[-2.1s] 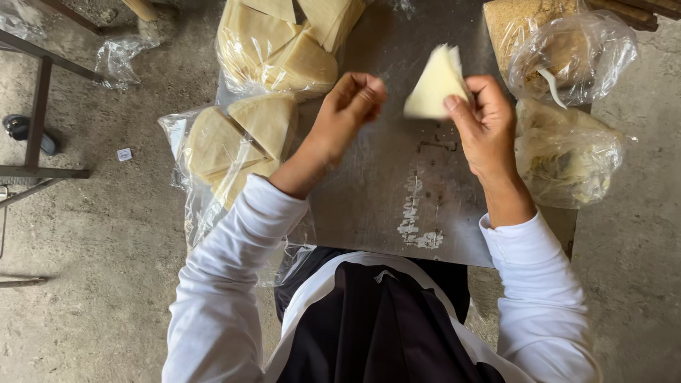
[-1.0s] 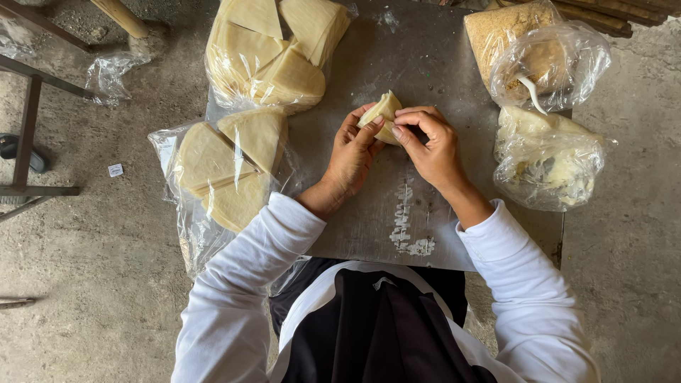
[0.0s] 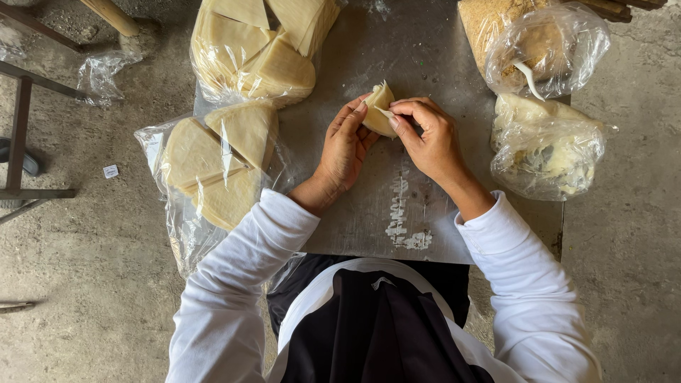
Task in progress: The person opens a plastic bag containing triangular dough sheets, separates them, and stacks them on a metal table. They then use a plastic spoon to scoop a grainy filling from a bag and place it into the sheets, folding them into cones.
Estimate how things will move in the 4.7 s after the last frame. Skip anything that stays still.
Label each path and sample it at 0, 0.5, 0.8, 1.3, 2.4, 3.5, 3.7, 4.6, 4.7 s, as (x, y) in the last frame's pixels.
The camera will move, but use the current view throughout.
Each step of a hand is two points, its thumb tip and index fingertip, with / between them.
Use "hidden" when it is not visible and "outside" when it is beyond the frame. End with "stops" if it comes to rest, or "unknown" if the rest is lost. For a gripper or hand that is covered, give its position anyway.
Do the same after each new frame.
stack of triangular dough sheets: (378, 110) (373, 109) (376, 109) (373, 115) (372, 118) (367, 114) (370, 115) (369, 116) (365, 124)
left hand: (359, 106)/(373, 95) (372, 114)/(370, 97) (382, 120)/(374, 97) (373, 115)/(369, 101) (373, 118)/(366, 105) (370, 124)/(362, 99) (375, 126)/(363, 98) (378, 141)/(349, 96) (366, 174)/(335, 118)
right hand: (392, 118)/(393, 109) (390, 118)/(388, 114) (394, 116)/(391, 116) (390, 117)/(389, 112) (394, 118)/(391, 120) (378, 124)/(381, 122) (383, 122)/(384, 120) (383, 133)/(372, 126) (380, 135)/(364, 126)

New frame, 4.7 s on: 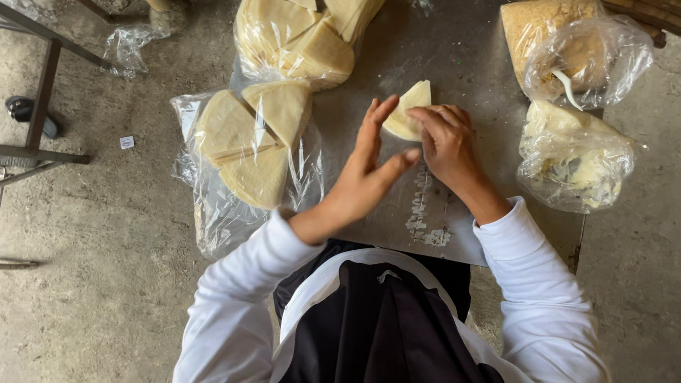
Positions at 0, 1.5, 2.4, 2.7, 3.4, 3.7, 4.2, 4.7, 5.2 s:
stack of triangular dough sheets: (409, 111) (401, 118) (401, 118) (401, 118) (392, 109) (411, 104) (417, 103) (410, 108) (408, 111)
clear plastic bag of dough sheets: (251, 151) (248, 187) (281, 29) (282, 29) (284, 55) stops
left hand: (411, 156)/(389, 97) (238, 247)/(239, 232) (236, 46)/(225, 46) (234, 64)/(226, 54) (340, 131)/(333, 112) (393, 126)/(384, 93) (402, 119)/(394, 104) (404, 123)/(396, 96) (403, 125)/(400, 101)
right hand: (424, 122)/(411, 111) (280, 231)/(268, 216) (294, 71)/(289, 70) (290, 61)/(283, 48) (391, 143)/(391, 120) (403, 140)/(408, 120) (407, 134)/(417, 114) (412, 133)/(419, 124) (417, 122)/(421, 118)

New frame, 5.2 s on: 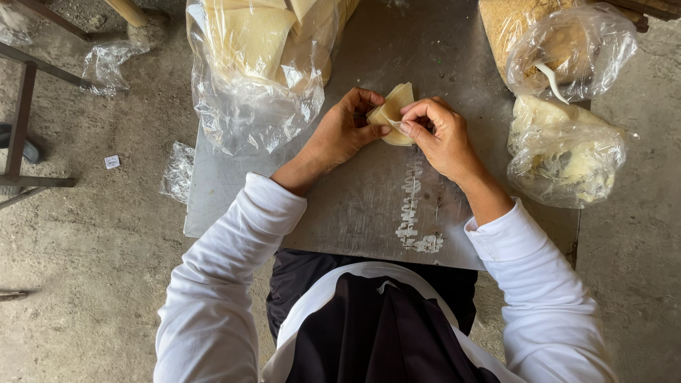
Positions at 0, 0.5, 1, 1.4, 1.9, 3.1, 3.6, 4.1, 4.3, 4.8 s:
stack of triangular dough sheets: (393, 113) (394, 119) (394, 118) (392, 119) (389, 119) (382, 130) (378, 136) (372, 137) (370, 131) (375, 125)
single triangular dough sheet: hidden hidden hidden hidden hidden (416, 120) (423, 113) (393, 6) (388, 16) (393, 23)
left hand: (387, 129)/(382, 103) (389, 139)/(383, 108) (391, 138)/(381, 101) (392, 136)/(379, 103) (390, 136)/(380, 106) (375, 137)/(373, 108) (369, 133)/(360, 107) (359, 131)/(356, 113) (355, 125)/(353, 107) (364, 116)/(361, 103)
right hand: (402, 124)/(406, 121) (401, 134)/(404, 132) (401, 134)/(404, 134) (402, 130)/(404, 128) (402, 133)/(402, 133) (435, 108)/(435, 99) (432, 105)/(440, 87) (394, 15)/outside (382, 19)/(374, 2) (383, 37)/(374, 26)

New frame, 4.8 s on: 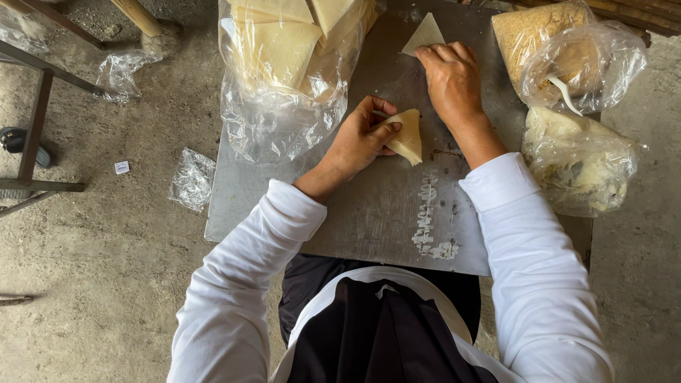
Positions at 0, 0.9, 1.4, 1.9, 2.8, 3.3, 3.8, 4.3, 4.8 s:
stack of triangular dough sheets: (404, 134) (403, 127) (402, 132) (396, 126) (396, 121) (392, 123) (397, 128) (388, 125) (388, 121)
single triangular dough sheet: hidden hidden (423, 124) (448, 16) (421, 40) (420, 50) stops
single triangular dough sheet: hidden hidden hidden hidden hidden hidden (412, 124) (473, 29) (414, 41)
right hand: (420, 50)/(412, 40) (419, 135)/(420, 127) (429, 120)/(428, 119) (455, 21)/(446, 19) (419, 57)/(411, 49) (402, 137)/(405, 117) (413, 127)/(413, 122) (477, 17)/(472, 10) (412, 66)/(409, 61)

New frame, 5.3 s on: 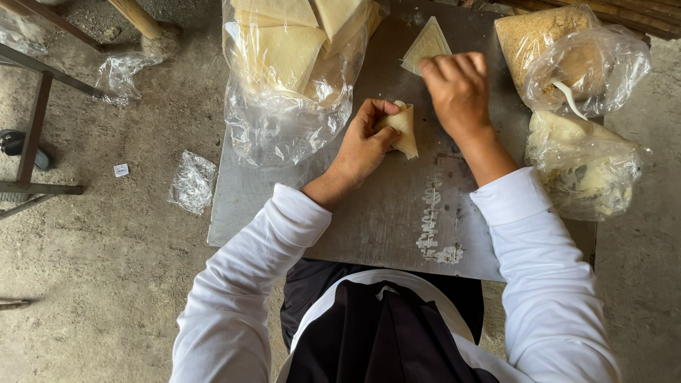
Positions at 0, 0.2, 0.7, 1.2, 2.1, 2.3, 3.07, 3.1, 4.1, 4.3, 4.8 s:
single triangular dough sheet: (428, 49) (453, 29) (420, 48) (426, 48) (427, 61) (427, 61) (427, 61) (427, 61) (427, 61) hidden hidden
single triangular dough sheet: hidden hidden hidden hidden hidden hidden (409, 120) (409, 120) (457, 39) (423, 58) (421, 60)
right hand: (424, 56)/(422, 53) (470, 4)/(468, 6) (428, 45)/(424, 45) (422, 66)/(419, 63) (416, 104)/(418, 93) (411, 140)/(414, 117) (420, 131)/(416, 126) (421, 131)/(416, 127) (447, 46)/(444, 44) (425, 76)/(420, 66) (414, 85)/(409, 77)

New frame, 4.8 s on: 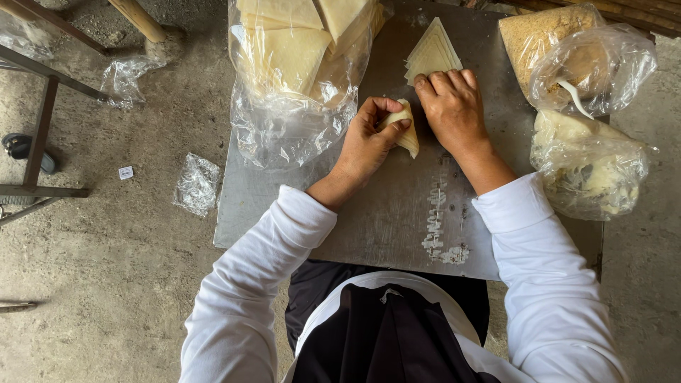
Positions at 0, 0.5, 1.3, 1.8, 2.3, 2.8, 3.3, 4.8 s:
single triangular dough sheet: (431, 60) (431, 76) (431, 76) (431, 76) hidden hidden hidden hidden
single triangular dough sheet: hidden hidden (423, 125) (491, 61) (426, 76) (429, 78) (433, 85) hidden
right hand: (424, 85)/(419, 77) (424, 113)/(421, 102) (426, 134)/(424, 124) (496, 47)/(495, 45) (424, 90)/(419, 83) (424, 98)/(420, 85) (420, 139)/(421, 120) (424, 109)/(418, 98)

